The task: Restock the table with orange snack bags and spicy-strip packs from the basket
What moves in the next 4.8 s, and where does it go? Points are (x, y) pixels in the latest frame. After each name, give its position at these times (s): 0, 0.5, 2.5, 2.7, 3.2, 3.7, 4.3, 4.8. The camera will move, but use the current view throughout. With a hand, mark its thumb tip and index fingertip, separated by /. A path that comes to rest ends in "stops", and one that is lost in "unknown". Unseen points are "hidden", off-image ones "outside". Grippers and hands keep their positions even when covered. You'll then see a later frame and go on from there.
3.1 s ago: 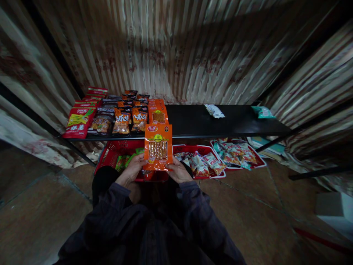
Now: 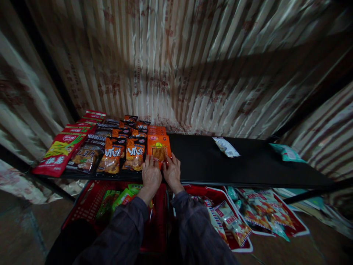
orange spicy-strip pack: hidden hidden (139, 203) (139, 205) (141, 208) (137, 210) (133, 242) (130, 261)
left hand: (159, 165)/(157, 161) (158, 168)/(155, 160) (128, 214)/(130, 209) (128, 212)/(130, 207) (132, 213)/(133, 213) (130, 211)/(127, 212) (120, 225)/(121, 219) (114, 217)/(117, 214)
right hand: (166, 163)/(166, 156) (165, 165)/(164, 157) (142, 220)/(139, 219) (142, 222)/(139, 223) (137, 219)/(137, 219) (146, 207)/(144, 208) (144, 237)/(145, 229) (144, 246)/(143, 240)

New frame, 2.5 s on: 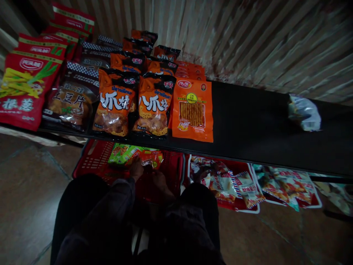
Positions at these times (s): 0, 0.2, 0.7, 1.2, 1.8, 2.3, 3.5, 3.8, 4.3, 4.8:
orange spicy-strip pack: (151, 159) (150, 160) (153, 164) (152, 173) (155, 231) outside (161, 258) outside (149, 263) (158, 255)
left hand: (140, 167)/(142, 162) (140, 165)/(142, 160) (144, 167)/(145, 166) (146, 178)/(142, 176) (136, 218)/(136, 198) (126, 225)/(131, 202) unknown
right hand: (154, 174)/(151, 172) (154, 175)/(150, 174) (150, 172)/(149, 171) (162, 169)/(158, 169) (172, 236)/(171, 216) outside/(172, 241) (194, 243)/(188, 225) outside/(183, 239) outside/(181, 262) (179, 257)/(187, 227)

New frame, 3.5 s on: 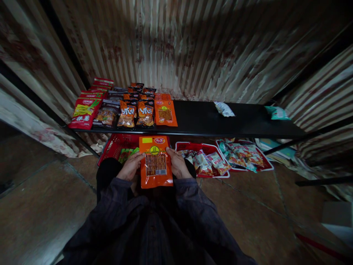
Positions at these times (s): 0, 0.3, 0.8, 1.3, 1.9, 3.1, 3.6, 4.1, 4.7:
orange spicy-strip pack: (156, 162) (154, 159) (150, 152) (152, 150) (160, 151) (155, 159) (158, 156) (163, 149) (159, 145)
right hand: (165, 148)/(165, 150) (163, 152)/(163, 152) (162, 157)/(161, 153) stops

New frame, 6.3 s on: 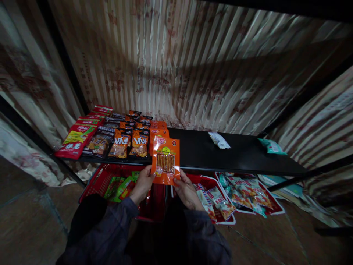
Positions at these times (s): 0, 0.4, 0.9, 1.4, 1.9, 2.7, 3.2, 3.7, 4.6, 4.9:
orange spicy-strip pack: (165, 160) (165, 144) (162, 143) (161, 143) (162, 142) (162, 145) stops
left hand: (159, 174)/(159, 167) (156, 156)/(155, 145) (155, 154)/(154, 143) (156, 153)/(157, 149) (162, 149)/(158, 142) (160, 145)/(154, 139) stops
right hand: (173, 180)/(174, 168) (172, 157)/(172, 149) (169, 153)/(169, 144) (168, 153)/(167, 147) (169, 153)/(167, 148) (168, 138)/(172, 134) (164, 139)/(166, 133) (162, 138)/(161, 135) (169, 138)/(168, 136) (168, 139)/(166, 137)

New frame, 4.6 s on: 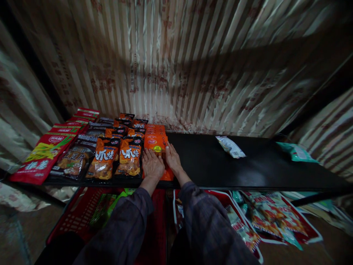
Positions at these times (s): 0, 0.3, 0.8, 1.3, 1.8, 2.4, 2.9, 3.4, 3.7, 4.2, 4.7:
left hand: (158, 157)/(149, 150) (159, 157)/(149, 149) (157, 148)/(148, 142) (155, 148)/(147, 143) (154, 148)/(147, 142) (155, 148)/(147, 142) (155, 148)/(147, 142) (155, 148)/(148, 142) (155, 148)/(148, 142) (155, 147)/(149, 142) (159, 159)/(151, 150)

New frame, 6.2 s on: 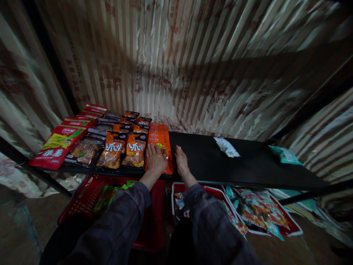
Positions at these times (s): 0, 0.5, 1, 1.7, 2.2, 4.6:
orange spicy-strip pack: (161, 156) (161, 157) (162, 159) (161, 159) (159, 155) (170, 159)
left hand: (163, 156)/(156, 146) (159, 148)/(152, 141) (158, 144)/(152, 139) (160, 145)/(152, 138) (163, 162)/(156, 152) unknown

